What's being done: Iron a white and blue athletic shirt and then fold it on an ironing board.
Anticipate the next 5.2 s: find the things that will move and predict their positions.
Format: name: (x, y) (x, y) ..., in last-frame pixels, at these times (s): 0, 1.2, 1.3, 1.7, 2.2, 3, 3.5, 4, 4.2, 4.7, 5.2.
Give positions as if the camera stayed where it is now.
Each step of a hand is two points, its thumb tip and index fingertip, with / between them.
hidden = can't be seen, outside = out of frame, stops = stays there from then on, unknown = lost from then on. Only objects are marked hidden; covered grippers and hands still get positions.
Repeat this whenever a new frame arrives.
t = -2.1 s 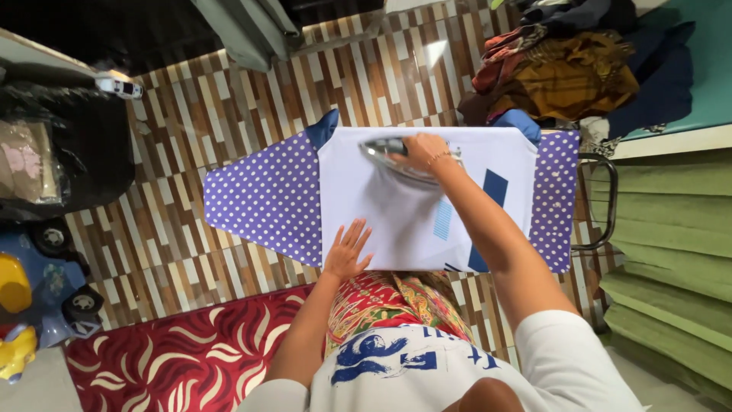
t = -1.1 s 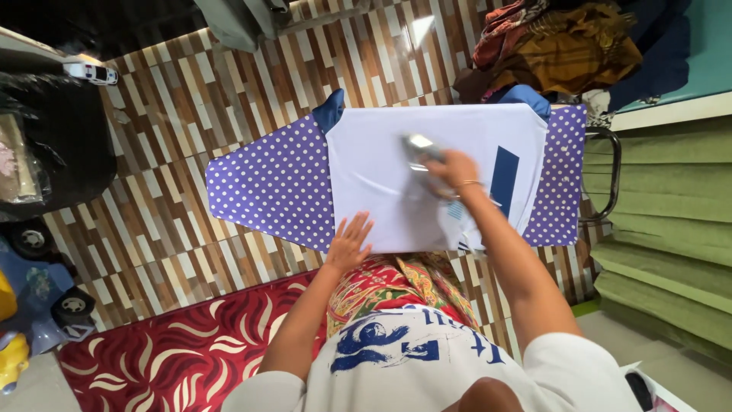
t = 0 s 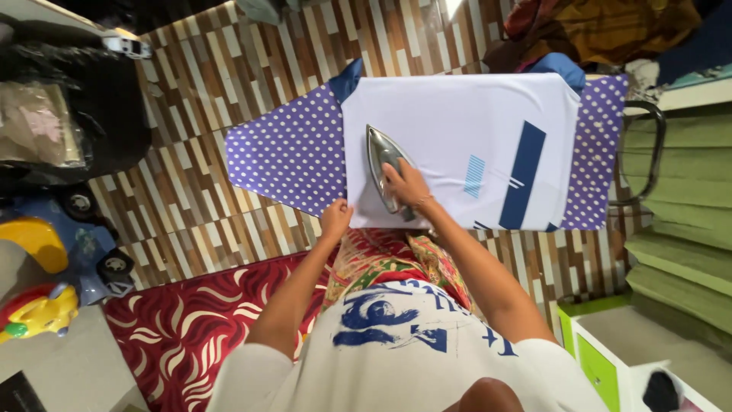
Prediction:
silver and gray clothes iron: (389, 169) (384, 165) (409, 172) (388, 144) (473, 175) (501, 131) (431, 101) (499, 134) (592, 142) (621, 199) (660, 186)
left hand: (354, 204)/(350, 204) (319, 189)/(299, 157) (319, 189)/(299, 157) (320, 187)/(301, 154) (326, 188)/(311, 159) (362, 208)/(349, 178) (363, 209)/(350, 178) (357, 208)/(348, 181) (356, 210)/(346, 181) (357, 212)/(348, 184) (366, 214)/(355, 205)
right hand: (386, 167)/(391, 175) (381, 156)/(387, 164) (404, 165)/(407, 174) (381, 136)/(387, 145) (467, 168)/(478, 170) (479, 136)/(501, 127) (411, 110)/(431, 95) (486, 129)/(505, 125) (579, 126)/(600, 140) (612, 188)/(632, 202) (629, 174)/(660, 174)

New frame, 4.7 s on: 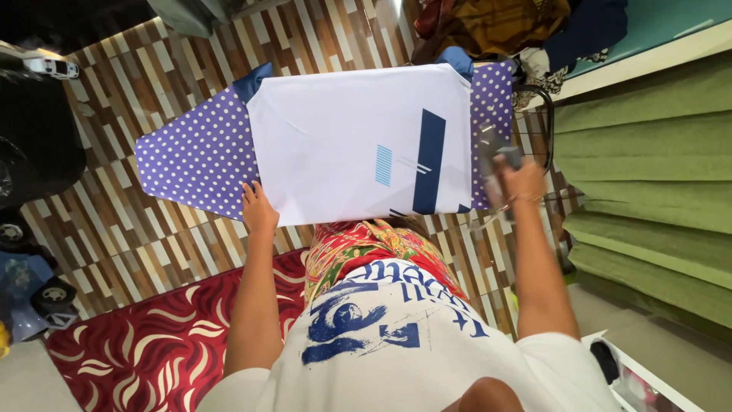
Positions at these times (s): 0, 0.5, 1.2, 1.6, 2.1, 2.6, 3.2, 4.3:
silver and gray clothes iron: (498, 165) (532, 150) (523, 157) (518, 161) (518, 161) (519, 153) (414, 178) (446, 183)
white and blue athletic shirt: (364, 144) (363, 146) (359, 80) (371, 55) (366, 142) (365, 132) stops
left hand: (267, 207)/(253, 179) (274, 207)/(263, 200) (217, 53)/(225, 61) (202, 61)/(207, 61) (277, 180)/(269, 187) (293, 200)/(280, 181) (322, 207)/(294, 169) (326, 208)/(291, 169)
right hand: (495, 157)/(517, 169) (512, 143)/(539, 141) (501, 44)/(481, 46) (531, 51)/(540, 51) (465, 170)/(470, 173) (514, 144)/(542, 130) (423, 167)/(422, 175) (449, 169)/(462, 175)

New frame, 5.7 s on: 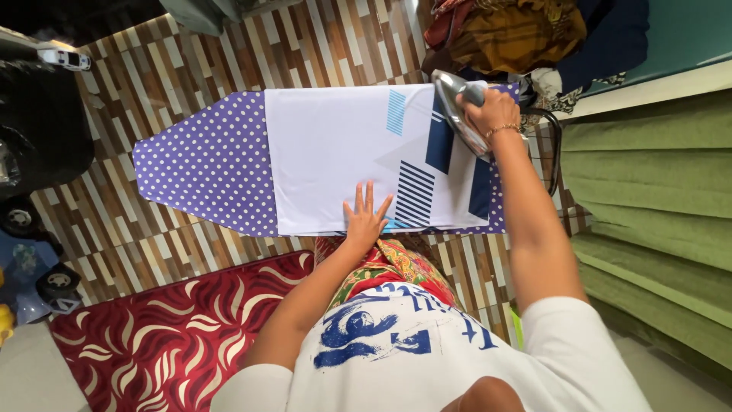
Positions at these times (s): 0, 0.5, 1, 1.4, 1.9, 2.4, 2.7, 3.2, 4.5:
silver and gray clothes iron: (463, 112) (454, 100) (451, 146) (457, 175) (438, 211) (339, 221) (322, 235) (307, 216) (369, 121)
left hand: (388, 219)/(393, 192) (385, 219)/(391, 192) (382, 220)/(386, 193) (377, 223)/(383, 199) (308, 219)/(290, 202) (296, 238)/(296, 237) (235, 218)/(236, 215) (233, 211)/(229, 202) (284, 213)/(241, 184)
right hand: (453, 104)/(479, 107) (440, 90)/(464, 94) (453, 150)/(471, 147) (456, 182)/(474, 177) (431, 221)/(450, 214) (315, 243)/(337, 229) (300, 259)/(316, 237) (300, 223)/(316, 216) (360, 105)/(379, 102)

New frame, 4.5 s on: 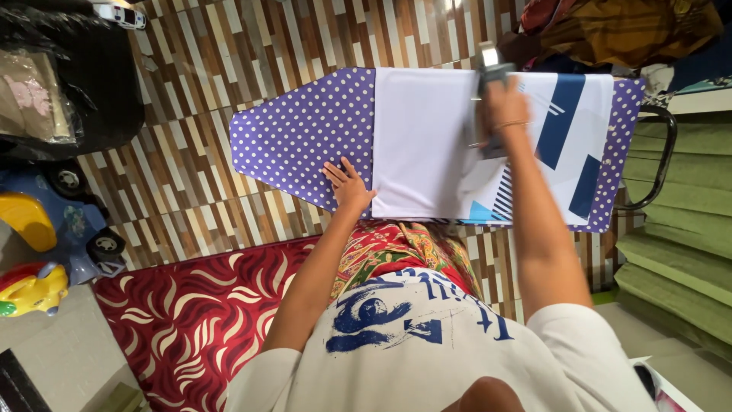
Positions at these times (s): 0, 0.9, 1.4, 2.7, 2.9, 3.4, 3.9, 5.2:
silver and gray clothes iron: (489, 101) (581, 91) (474, 111) (435, 183) (398, 191) (383, 123) (464, 135) (567, 202)
left hand: (378, 190)/(338, 156) (383, 190)/(344, 155) (387, 191)/(351, 154) (380, 207)/(374, 213) (355, 199)/(351, 200) (334, 188)/(322, 169) (360, 196)/(349, 190) (372, 186)/(364, 185)
right hand: (492, 83)/(507, 81) (576, 86)/(593, 86) (444, 123)/(471, 112) (426, 174)/(430, 187) (389, 179)/(389, 191) (369, 108)/(376, 117) (456, 129)/(463, 130) (543, 203)/(560, 202)

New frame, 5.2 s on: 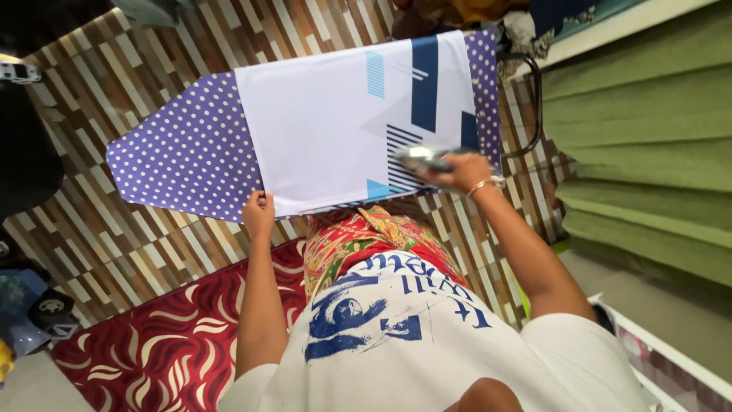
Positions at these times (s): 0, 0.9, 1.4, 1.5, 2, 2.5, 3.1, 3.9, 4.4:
silver and gray clothes iron: (435, 164) (382, 111) (305, 104) (287, 95) (323, 188) (502, 129) (540, 118) stops
white and blue athletic shirt: (360, 124) (360, 124) (360, 124) (360, 124) (360, 124) (367, 127) (421, 121) (422, 140) (444, 100)
left hand: (270, 191)/(263, 192) (275, 193)/(267, 193) (272, 195)/(272, 191) (271, 193)/(272, 190) (213, 194)/(219, 189) (287, 191)/(269, 184) (372, 180)/(368, 181) (337, 116)/(345, 134) outside
right hand: (426, 170)/(444, 165) (359, 126)/(387, 110) (279, 128)/(301, 102) (255, 117)/(279, 93) (298, 215)/(322, 195) (500, 109)/(521, 125) (466, 152)/(490, 114) (465, 280)/(466, 273) (630, 143)/(636, 137)

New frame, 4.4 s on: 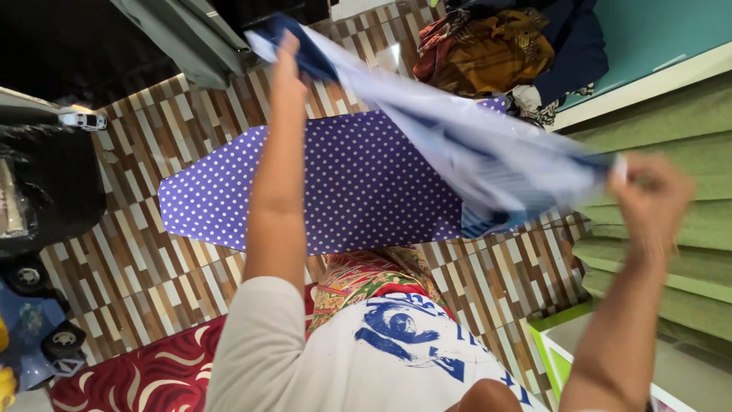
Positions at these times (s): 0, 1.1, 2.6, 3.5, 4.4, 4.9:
white and blue athletic shirt: (457, 143) (347, 161) (354, 46) (363, 156) (382, 126) (369, 162)
left hand: (290, 28)/(298, 31) (225, 205)/(213, 205) (102, 55)/(108, 69) (236, 208)/(230, 208) (203, 181)/(197, 176) (230, 220)/(224, 218)
right hand: (616, 181)/(621, 177) (488, 193)/(492, 183) (570, 42)/(575, 43) (490, 192)/(494, 199) (537, 163)/(543, 170) (487, 219)/(496, 224)

